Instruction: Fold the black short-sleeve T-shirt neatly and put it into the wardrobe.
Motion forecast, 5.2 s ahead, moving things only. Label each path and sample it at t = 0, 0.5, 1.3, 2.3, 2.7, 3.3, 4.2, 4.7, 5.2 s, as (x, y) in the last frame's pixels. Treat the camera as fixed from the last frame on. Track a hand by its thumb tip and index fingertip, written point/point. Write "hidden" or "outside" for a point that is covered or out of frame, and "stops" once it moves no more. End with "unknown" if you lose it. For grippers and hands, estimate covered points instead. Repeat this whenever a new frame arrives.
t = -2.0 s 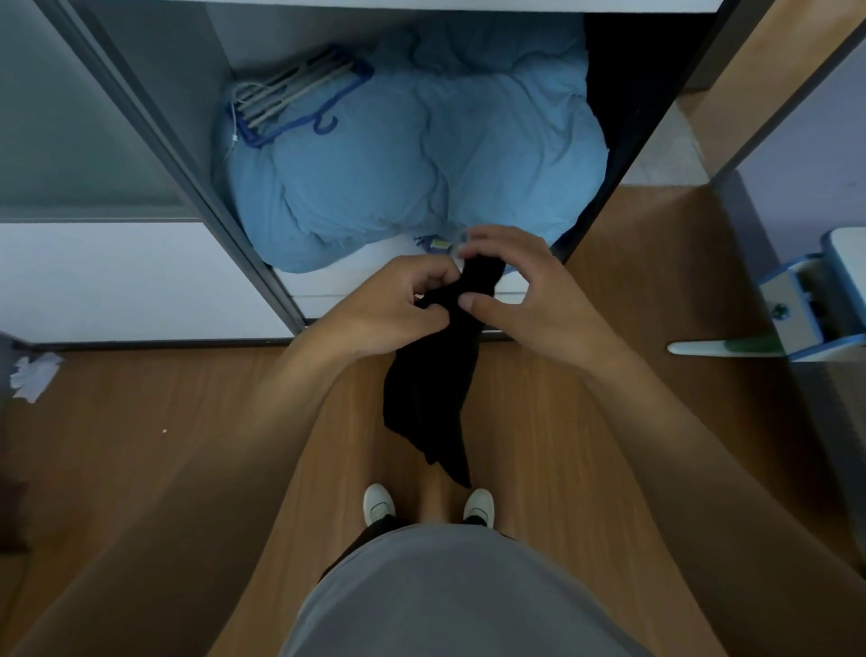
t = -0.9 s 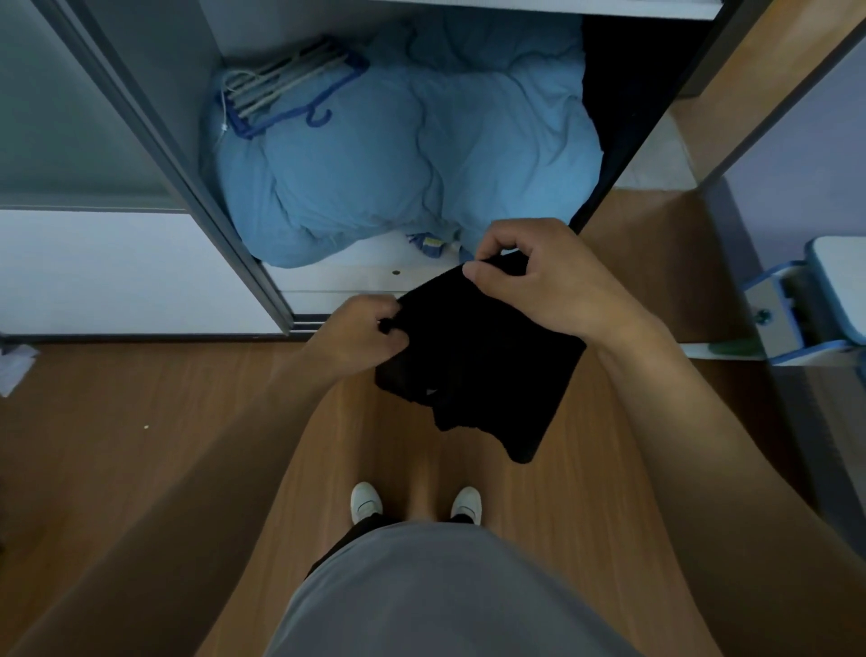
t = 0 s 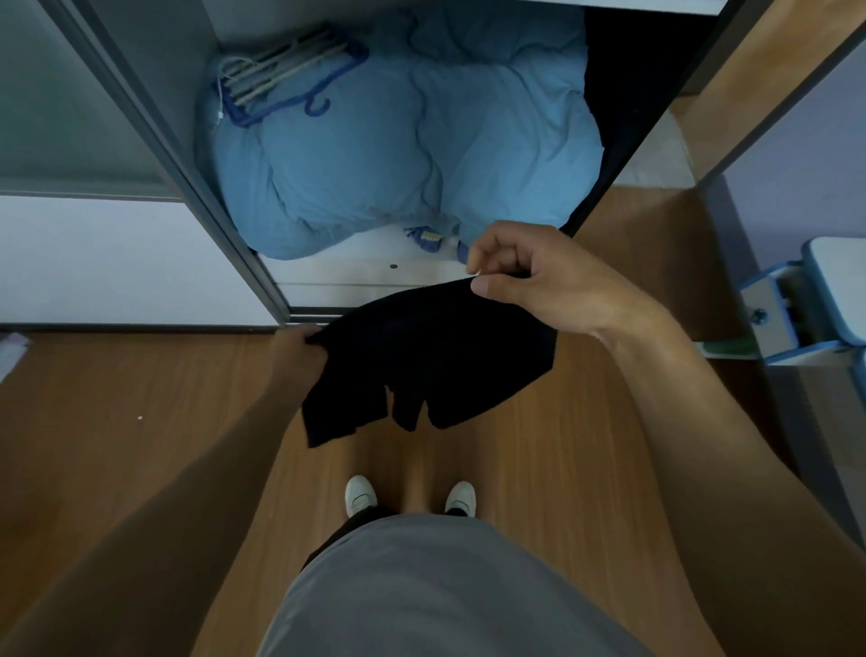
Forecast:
black short-sleeve T-shirt: (433, 352) (413, 353) (443, 384) (463, 382) (466, 365) (464, 340) (406, 319) (430, 343) (423, 324)
left hand: (313, 349)/(327, 359) (277, 328)/(302, 321) (312, 324)/(338, 326) (395, 303)/(427, 307) (432, 324)/(435, 321) (411, 308)/(424, 331) (381, 246)/(394, 261) (399, 269)/(408, 257) (413, 255)/(431, 240)
right hand: (471, 283)/(468, 276) (479, 306)/(470, 317) (450, 373)/(438, 376) (410, 317)/(417, 337) (413, 280)/(420, 306) (465, 241)/(455, 241) (452, 309)/(438, 296) (458, 258)/(445, 255) (444, 306)/(447, 280)

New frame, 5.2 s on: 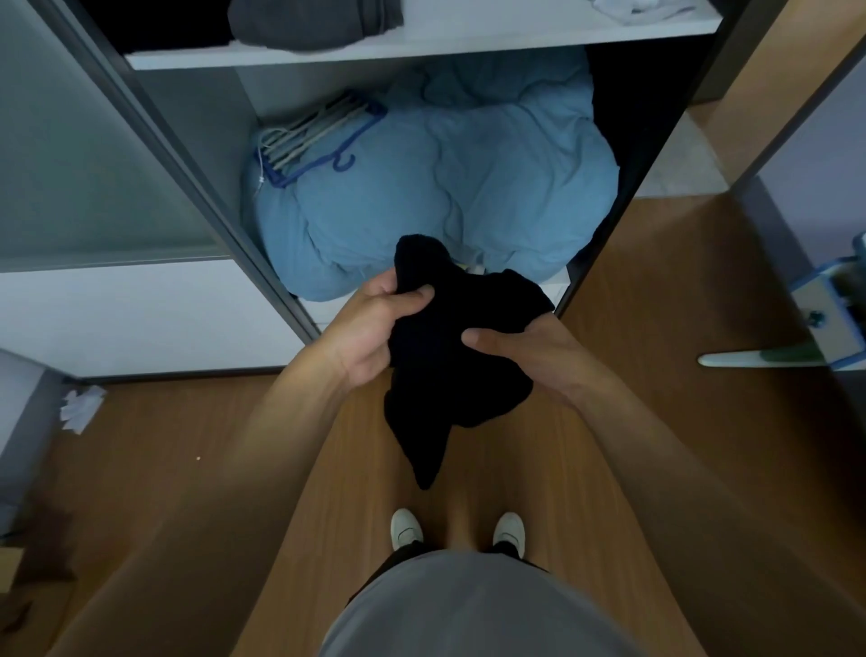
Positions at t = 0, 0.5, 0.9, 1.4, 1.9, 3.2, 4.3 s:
black short-sleeve T-shirt: (447, 352) (468, 377) (461, 392) (479, 366) (452, 379) (433, 318) (475, 339)
left hand: (432, 290)/(448, 274) (444, 345)/(447, 339) (424, 309)/(433, 323) (425, 314)/(438, 316) (399, 308)/(404, 319) (373, 280)/(399, 239) (425, 300)/(432, 288)
right hand: (463, 334)/(466, 309) (493, 303)/(482, 302) (498, 353)/(486, 345) (520, 326)/(503, 330) (507, 336)/(498, 329) (491, 293)/(488, 293) (532, 219)/(500, 240)

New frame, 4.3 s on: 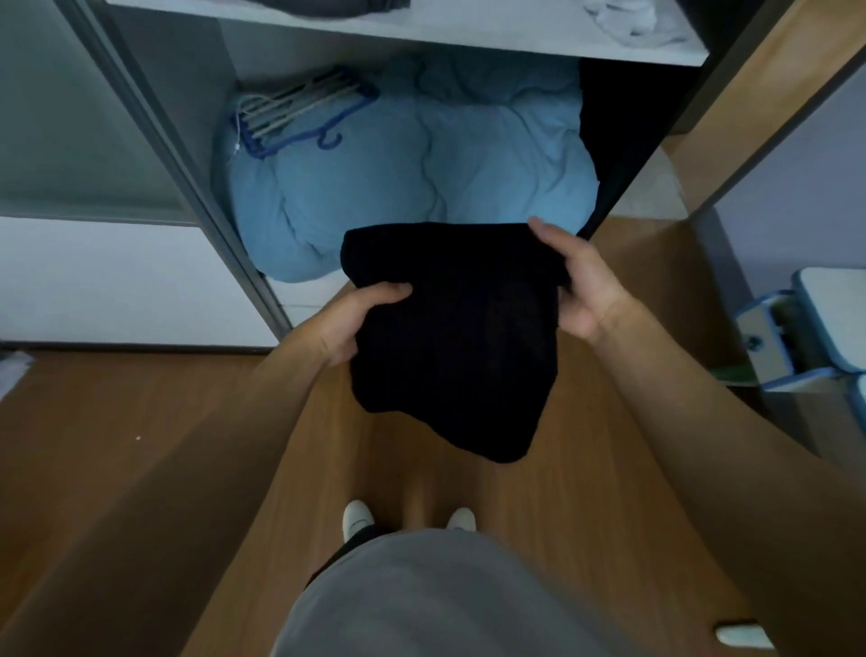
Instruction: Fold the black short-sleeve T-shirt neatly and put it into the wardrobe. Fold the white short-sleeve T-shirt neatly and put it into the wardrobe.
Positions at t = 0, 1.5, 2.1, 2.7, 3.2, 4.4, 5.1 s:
black short-sleeve T-shirt: (460, 332) (391, 308) (362, 316) (372, 205) outside outside outside
left hand: (413, 288)/(421, 277) (327, 252)/(339, 261) (314, 315)/(312, 261) (309, 172)/(305, 174) outside outside outside
right hand: (529, 218)/(493, 237) (439, 256)/(431, 248) (409, 319)/(420, 274) (421, 169)/(439, 180) outside outside outside

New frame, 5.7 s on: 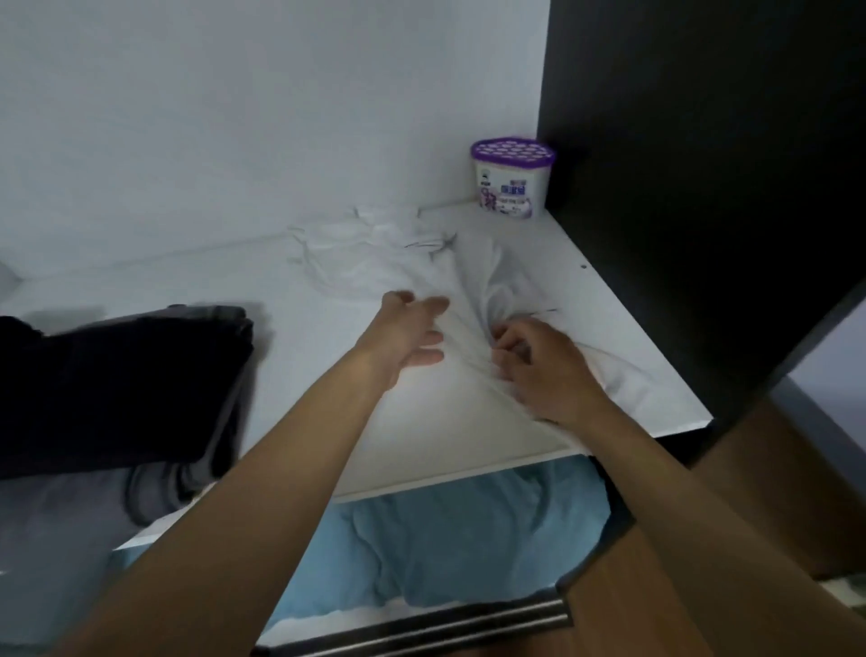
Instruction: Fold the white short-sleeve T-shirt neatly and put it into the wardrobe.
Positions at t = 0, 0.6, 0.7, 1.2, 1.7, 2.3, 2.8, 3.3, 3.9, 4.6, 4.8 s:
white short-sleeve T-shirt: (467, 298) (445, 426) (440, 452) outside outside outside outside outside outside outside outside
left hand: (447, 301)/(421, 302) (388, 459)/(424, 392) (362, 532)/(399, 454) outside outside outside outside outside outside outside outside
right hand: (495, 355)/(496, 356) (537, 402)/(527, 418) (482, 437)/(491, 436) outside outside outside outside outside outside outside outside

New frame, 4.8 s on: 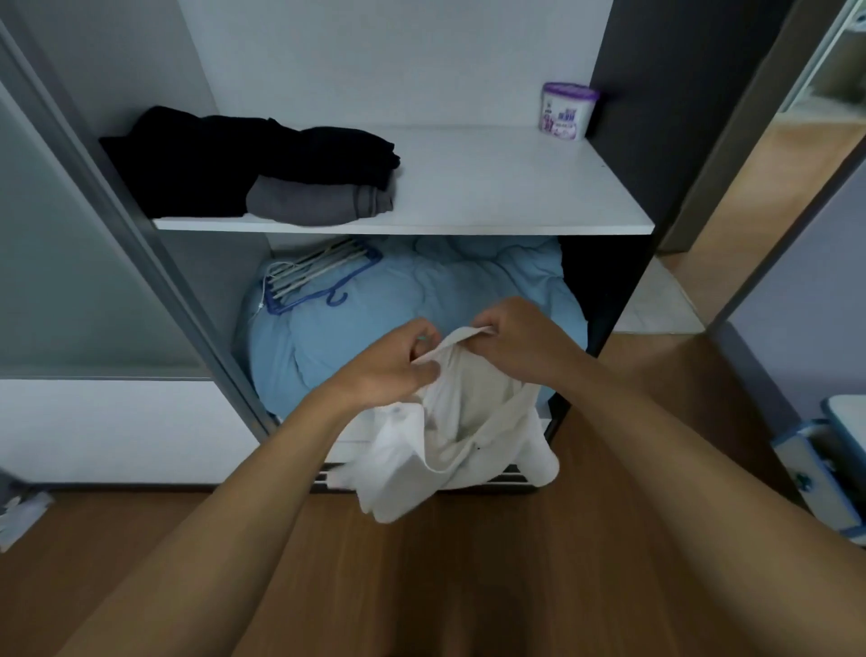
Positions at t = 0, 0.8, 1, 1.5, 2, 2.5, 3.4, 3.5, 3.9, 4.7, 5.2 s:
white short-sleeve T-shirt: (447, 427) (461, 429) (456, 431) (445, 443) (443, 466) (452, 466) (468, 525) (464, 517) (452, 520) (475, 513) (487, 502)
left hand: (433, 368)/(437, 357) (337, 347)/(348, 348) (349, 351)/(360, 357) (363, 353)/(349, 379) (358, 426)/(358, 417) (405, 401)/(380, 443) (481, 446)/(478, 444) (483, 472)/(477, 449) (467, 486)/(479, 475) (415, 477)/(420, 465) (445, 499)/(446, 480)
right hand: (460, 337)/(492, 355) (514, 334)/(537, 356) (529, 331)/(540, 354) (513, 394)/(537, 397) (529, 390)/(553, 403) (529, 407)/(555, 451) (478, 473)/(463, 474) (481, 472)/(457, 460) (497, 464)/(480, 428) (471, 438)/(472, 441) (470, 433)/(472, 434)

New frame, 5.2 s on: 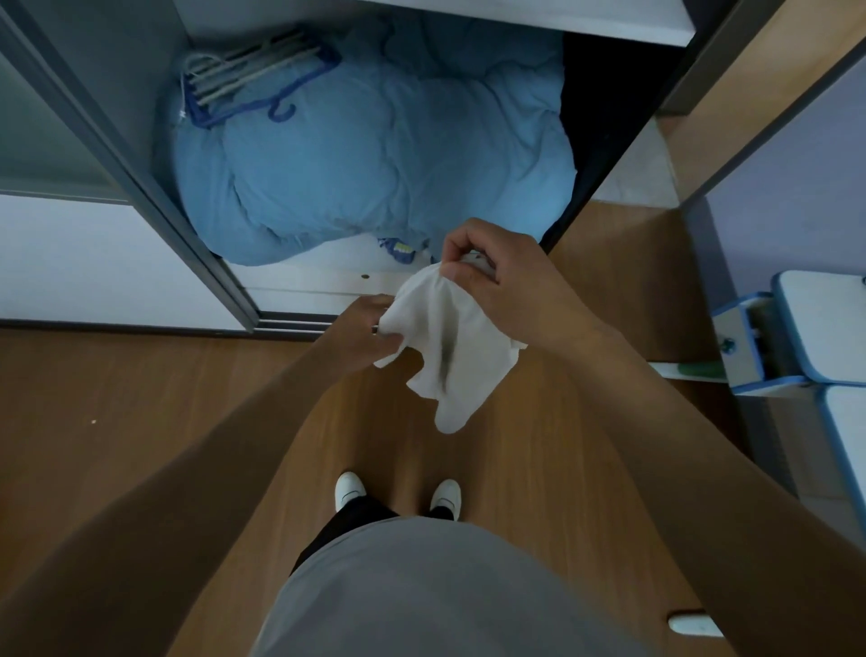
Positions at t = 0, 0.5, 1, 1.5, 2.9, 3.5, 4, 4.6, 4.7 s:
white short-sleeve T-shirt: (453, 341) (430, 355) (412, 344) (395, 334) (424, 303) (449, 329) (454, 312) (411, 330) (404, 330)
left hand: (407, 340)/(409, 322) (341, 320)/(357, 305) (294, 296)/(319, 292) (285, 276)/(305, 276) (314, 240)/(348, 241) (409, 260)/(402, 228) (435, 319)/(434, 315) (389, 261)/(396, 271) (397, 268)/(401, 282)
right hand: (443, 263)/(445, 264) (464, 280)/(459, 280) (479, 305)/(458, 302) (431, 288)/(459, 309) (445, 259)/(460, 279) (415, 278)/(432, 292) (413, 248)/(437, 253) (465, 269)/(454, 312) (453, 271)/(458, 300)

